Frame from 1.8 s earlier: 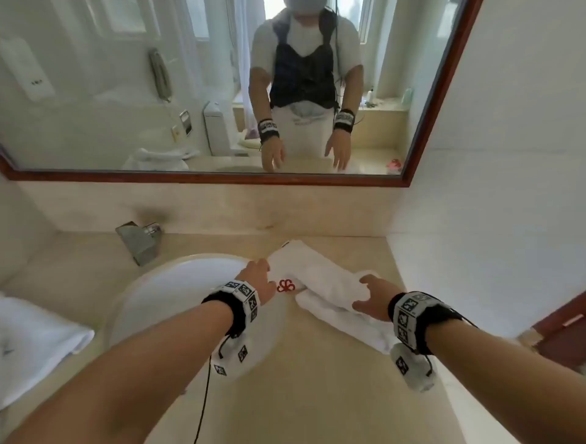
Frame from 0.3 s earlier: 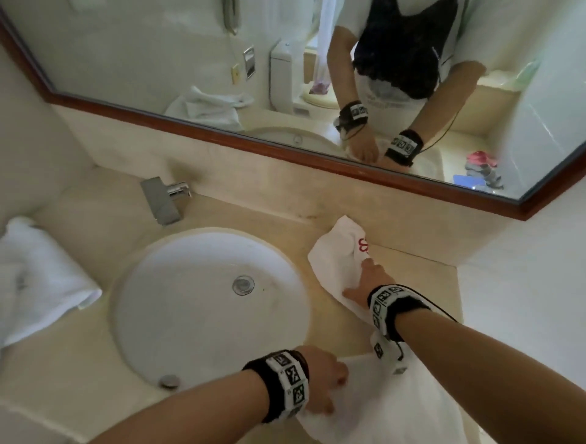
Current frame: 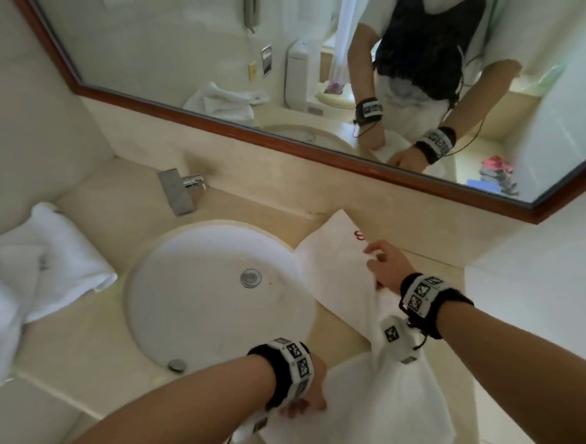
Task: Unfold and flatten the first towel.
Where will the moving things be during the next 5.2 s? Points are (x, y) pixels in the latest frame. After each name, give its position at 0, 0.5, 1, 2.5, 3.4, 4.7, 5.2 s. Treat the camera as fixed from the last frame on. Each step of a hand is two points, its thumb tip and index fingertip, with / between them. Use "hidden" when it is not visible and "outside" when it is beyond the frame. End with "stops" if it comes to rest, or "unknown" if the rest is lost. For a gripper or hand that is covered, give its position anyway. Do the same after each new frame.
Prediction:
white towel with red logo: (374, 352) (423, 373) (385, 360) (371, 331) (369, 321) (374, 311) (390, 316)
left hand: (330, 403)/(300, 402) (490, 360)/(459, 304) (363, 362)/(357, 377) (352, 284)/(355, 269) (358, 232)/(352, 233) (350, 220)/(353, 219) (372, 208)/(375, 209)
right hand: (371, 262)/(368, 255) (499, 237)/(497, 218) (383, 294)/(394, 282) (386, 284)/(397, 273) (412, 258)/(410, 262) (437, 244)/(433, 241) (479, 253)/(475, 251)

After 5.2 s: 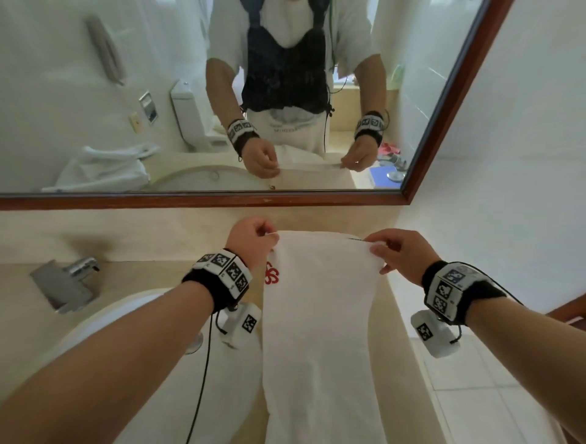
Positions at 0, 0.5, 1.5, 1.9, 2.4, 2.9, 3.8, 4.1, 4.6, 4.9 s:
white towel with red logo: (319, 334) (337, 345) (324, 321) (334, 331) (328, 331) (332, 346) (335, 370) (333, 395) (322, 407) (312, 403)
left hand: (273, 236)/(273, 239) (291, 205)/(295, 208) (274, 241)/(277, 242) (320, 331)/(328, 308) (341, 374)/(345, 351) (323, 311)/(309, 282) (328, 395)/(325, 343) (326, 393)/(320, 346) outside outside
right hand: (371, 247)/(367, 247) (409, 229)/(417, 226) (349, 243)/(347, 250) (335, 262)/(339, 254) (345, 272)/(354, 265) (333, 294)/(342, 270) (317, 298)/(329, 272) (320, 352)/(327, 316) (318, 359)/(326, 320) (309, 419)/(323, 370)

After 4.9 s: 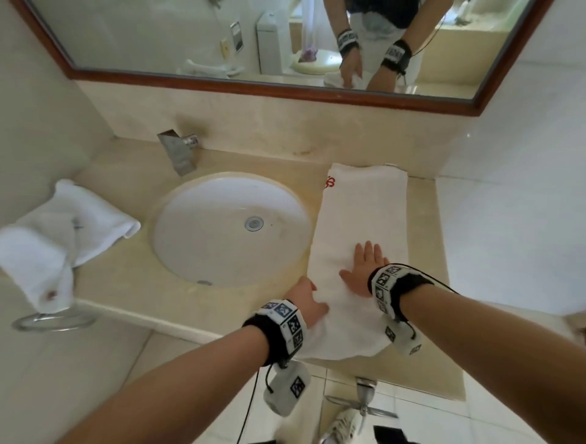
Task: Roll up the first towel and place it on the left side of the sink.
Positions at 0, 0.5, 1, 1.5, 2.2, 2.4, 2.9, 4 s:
white towel with red logo: (346, 256) (355, 271) (356, 298) (357, 307) (351, 287) (351, 289) (354, 294) (350, 290)
left hand: (327, 304)/(312, 290) (337, 308)/(330, 312) (312, 328)/(320, 340) (294, 334)/(283, 310) (330, 336)/(331, 299) (334, 337)/(334, 298) (340, 338)/(338, 297) (300, 391)/(292, 372)
right hand: (342, 268)/(360, 244) (385, 301)/(392, 318) (387, 342)/(383, 330) (406, 356)/(418, 367) (396, 346)/(399, 360) (393, 361)/(400, 379) (383, 402)/(387, 394) (383, 416)/(386, 407)

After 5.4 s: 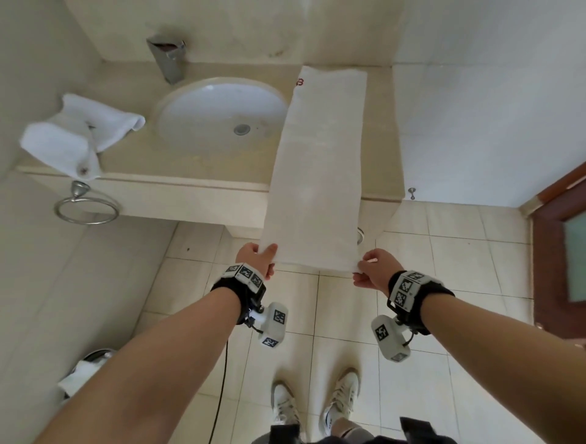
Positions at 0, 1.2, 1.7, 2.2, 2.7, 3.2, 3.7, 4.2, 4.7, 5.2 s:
left hand: (274, 244)/(266, 250) (264, 246)/(263, 247) (268, 247)/(274, 243) (270, 241)/(275, 241) (271, 245)/(275, 239) (268, 238)/(271, 243) (268, 231)/(270, 234) (268, 235)/(269, 235) (268, 232)/(268, 231) (266, 229)/(271, 230)
right hand: (360, 266)/(361, 262) (356, 256)/(354, 258) (359, 256)/(357, 253) (367, 247)/(362, 247) (369, 242)/(364, 251) (363, 243)/(362, 249) (362, 243)/(361, 244) (361, 242)/(359, 247) (359, 241)/(358, 243) (355, 243)/(353, 237)

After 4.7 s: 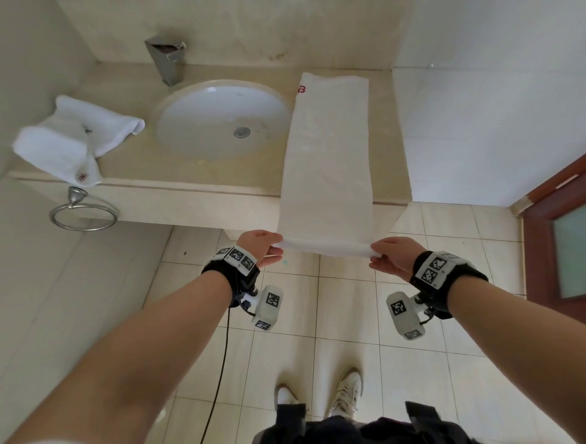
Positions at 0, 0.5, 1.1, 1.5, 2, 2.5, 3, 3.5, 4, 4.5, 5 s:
white towel with red logo: (329, 167) (328, 165) (330, 165) (331, 163) (333, 162) (334, 160) (335, 159) (329, 152) stops
left hand: (280, 238)/(280, 237) (277, 235)/(283, 236) (284, 236)/(284, 234) (287, 229)/(281, 231) (282, 220)/(285, 226) (323, 249)/(327, 213) (329, 231)/(325, 219) (325, 222)/(325, 211) (326, 220)/(321, 212) (329, 225)/(326, 210) (321, 220)/(327, 201)
right hand: (371, 246)/(370, 248) (368, 248)/(365, 242) (371, 234)/(373, 245) (367, 236)/(365, 234) (369, 237)/(366, 234) (369, 232)/(364, 232) (345, 240)/(351, 207) (337, 226)/(334, 214) (335, 220)/(336, 213) (341, 210)/(336, 209) (341, 220)/(337, 203)

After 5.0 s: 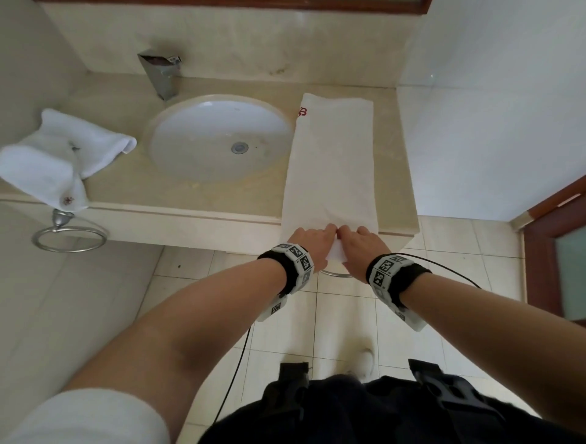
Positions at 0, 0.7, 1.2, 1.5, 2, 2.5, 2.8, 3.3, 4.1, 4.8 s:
white towel with red logo: (331, 178) (332, 173) (332, 170) (334, 169) (334, 167) (335, 165) (336, 163) (335, 161) (335, 158) (341, 149)
left hand: (324, 255)/(331, 234) (327, 239)/(325, 227) (325, 232)/(329, 227) (329, 227)/(332, 220) (308, 235)/(317, 228) (320, 221)/(319, 214) (322, 212)/(322, 209) (318, 226)/(326, 207) (319, 207)/(318, 197) (322, 189)/(320, 184)
right hand: (346, 256)/(341, 236) (342, 242)/(347, 228) (343, 231)/(344, 226) (340, 247)/(342, 221) (353, 235)/(349, 219) (350, 230)/(346, 213) (337, 241)/(340, 208) (344, 231)/(341, 206) (347, 210)/(346, 197) (338, 202)/(340, 185)

